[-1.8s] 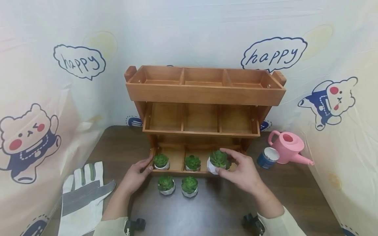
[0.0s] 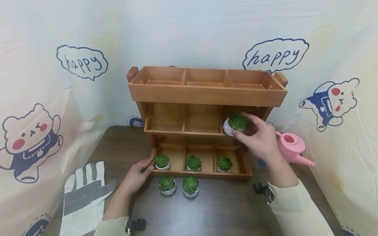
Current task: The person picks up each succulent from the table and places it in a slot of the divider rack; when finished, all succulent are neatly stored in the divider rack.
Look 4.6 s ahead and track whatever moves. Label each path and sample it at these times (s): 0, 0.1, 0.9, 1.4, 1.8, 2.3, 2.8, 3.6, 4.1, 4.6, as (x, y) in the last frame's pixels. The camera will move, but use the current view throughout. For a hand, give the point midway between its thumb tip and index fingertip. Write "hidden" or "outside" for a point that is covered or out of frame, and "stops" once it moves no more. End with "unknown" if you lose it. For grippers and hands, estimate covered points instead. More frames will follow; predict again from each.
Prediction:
right hand: (232, 123) (233, 121) (229, 122) (227, 124) (230, 126) (234, 132) (232, 139) (214, 156) (205, 165) (198, 174)

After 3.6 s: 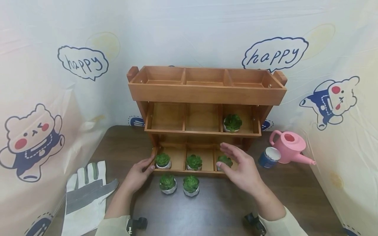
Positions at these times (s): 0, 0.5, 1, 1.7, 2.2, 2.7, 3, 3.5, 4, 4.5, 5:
green succulent in white pot: (191, 186) (191, 186) (191, 186) (191, 186) (191, 186) (190, 185) (190, 185) (190, 183) (191, 177) (192, 167) (194, 156)
right hand: (214, 155) (206, 164) (198, 172) (192, 183) (188, 185) (182, 186) (182, 185) (181, 183) (183, 177) (185, 167) (186, 156)

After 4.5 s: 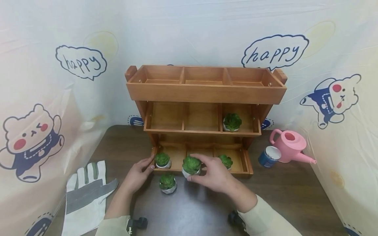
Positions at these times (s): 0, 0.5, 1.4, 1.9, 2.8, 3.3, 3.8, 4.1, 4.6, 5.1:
green succulent in white pot: (191, 167) (193, 156) (196, 138) (195, 126) (194, 120) stops
right hand: (184, 167) (185, 156) (188, 138) (188, 125) (186, 118) (185, 121) (188, 122) (191, 124) (195, 128) (192, 138)

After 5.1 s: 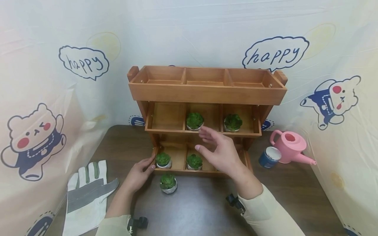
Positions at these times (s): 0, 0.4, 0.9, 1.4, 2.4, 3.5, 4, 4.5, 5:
green succulent in white pot: (168, 184) (168, 184) (168, 184) (168, 184) (168, 184) (167, 184) (168, 181) (167, 177) (165, 170)
right hand: (193, 138) (187, 147) (180, 160) (173, 172) (164, 184) (162, 184) (163, 180) (162, 176) (160, 170)

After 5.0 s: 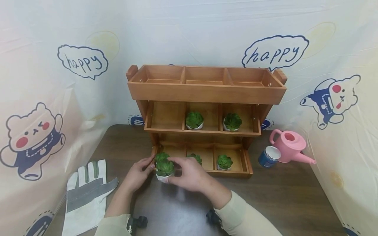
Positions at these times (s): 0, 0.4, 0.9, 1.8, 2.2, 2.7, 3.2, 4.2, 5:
green succulent in white pot: (165, 170) (163, 163) (160, 157) (153, 133) (156, 121) stops
right hand: (160, 170) (157, 164) (154, 156) (148, 133) (151, 121) (150, 117) (151, 118) (155, 120) (160, 135)

